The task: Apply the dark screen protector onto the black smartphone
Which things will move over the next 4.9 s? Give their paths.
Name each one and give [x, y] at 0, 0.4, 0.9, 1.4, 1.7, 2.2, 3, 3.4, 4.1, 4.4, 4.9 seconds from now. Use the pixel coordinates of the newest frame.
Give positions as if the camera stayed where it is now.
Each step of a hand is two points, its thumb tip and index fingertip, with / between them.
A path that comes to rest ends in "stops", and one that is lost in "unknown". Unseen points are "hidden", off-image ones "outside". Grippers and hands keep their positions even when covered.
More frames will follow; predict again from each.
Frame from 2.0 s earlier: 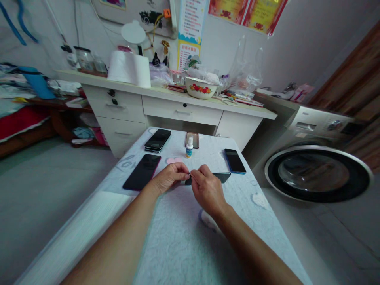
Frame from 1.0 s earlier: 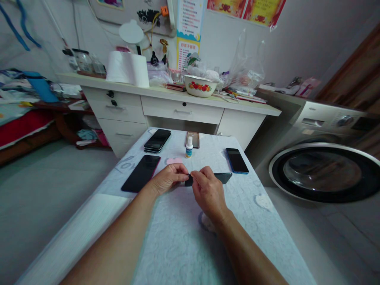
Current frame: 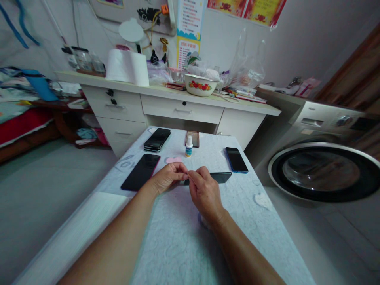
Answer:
right hand: [192, 178]/[187, 177] [200, 177]/[194, 174] [205, 176]/[200, 175] [195, 178]/[190, 179] [192, 178]/[187, 178] [199, 177]/[192, 176] [203, 176]/[198, 176] [197, 178]/[192, 178] [198, 177]/[192, 175] [199, 177]/[194, 175] [204, 176]/[197, 173]

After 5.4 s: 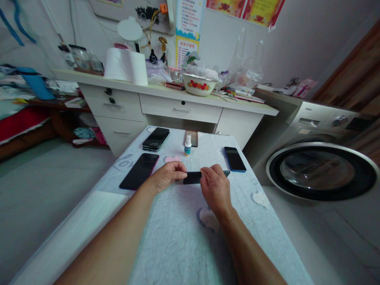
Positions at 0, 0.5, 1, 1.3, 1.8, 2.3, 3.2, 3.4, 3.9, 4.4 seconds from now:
right hand: [205, 174]/[200, 171] [200, 175]/[195, 175] [195, 177]/[190, 178] [192, 178]/[188, 179] [198, 177]/[191, 174] stops

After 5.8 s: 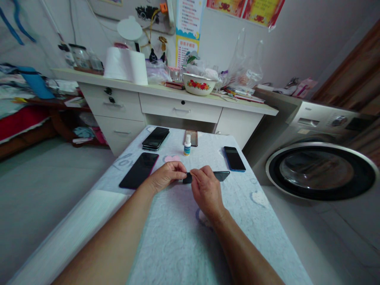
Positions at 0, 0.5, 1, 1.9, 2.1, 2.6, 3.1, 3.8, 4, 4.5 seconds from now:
right hand: [195, 176]/[189, 174] [196, 177]/[190, 173] [197, 176]/[191, 173] [195, 176]/[190, 175] [192, 177]/[186, 176] [193, 178]/[186, 174] [202, 175]/[196, 173] [189, 178]/[184, 176] [189, 177]/[184, 176] [206, 175]/[199, 173]

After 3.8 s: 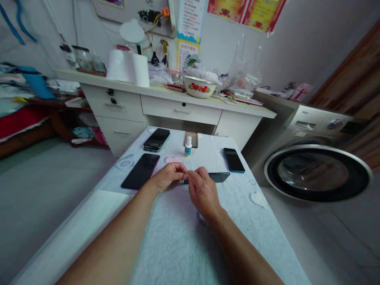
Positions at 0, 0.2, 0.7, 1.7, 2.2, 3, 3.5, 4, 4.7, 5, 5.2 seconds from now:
right hand: [191, 179]/[186, 176] [191, 178]/[186, 177] [207, 176]/[201, 174] [224, 173]/[219, 171] [210, 176]/[204, 172] [222, 174]/[217, 170] [226, 173]/[221, 170] [228, 173]/[224, 170] [217, 174]/[212, 171] [213, 176]/[206, 173] [211, 177]/[205, 172]

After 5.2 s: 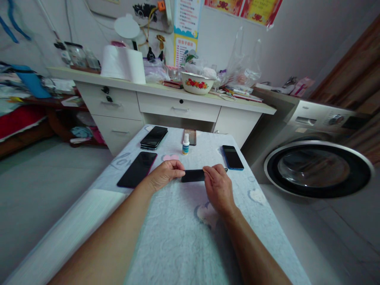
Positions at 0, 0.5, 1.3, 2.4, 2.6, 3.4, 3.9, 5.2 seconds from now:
right hand: [208, 174]/[201, 169] [216, 171]/[211, 168] [223, 170]/[219, 167] [227, 170]/[223, 166] [227, 169]/[224, 167] stops

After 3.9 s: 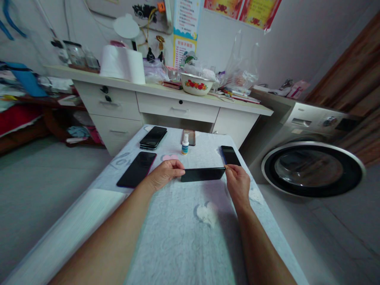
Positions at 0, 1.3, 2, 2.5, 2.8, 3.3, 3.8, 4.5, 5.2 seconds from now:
black smartphone: [203, 174] [203, 174] [203, 174] [207, 172] [214, 170] [215, 168] [208, 169] [206, 169] [203, 170]
left hand: [184, 174]/[182, 171] [185, 173]/[182, 170] [185, 173]/[182, 170] [187, 170]/[185, 169] [192, 173]/[190, 170] [194, 175]/[193, 173] [192, 178]/[195, 179] [206, 174]/[206, 168] [202, 172]/[203, 169]
right hand: [228, 168]/[226, 166] [228, 169]/[225, 166] [226, 170]/[223, 168] [231, 167]/[229, 165] [239, 165]/[236, 162] [239, 164]/[236, 158] [227, 167]/[222, 160] [219, 172]/[215, 162] [212, 177]/[205, 164]

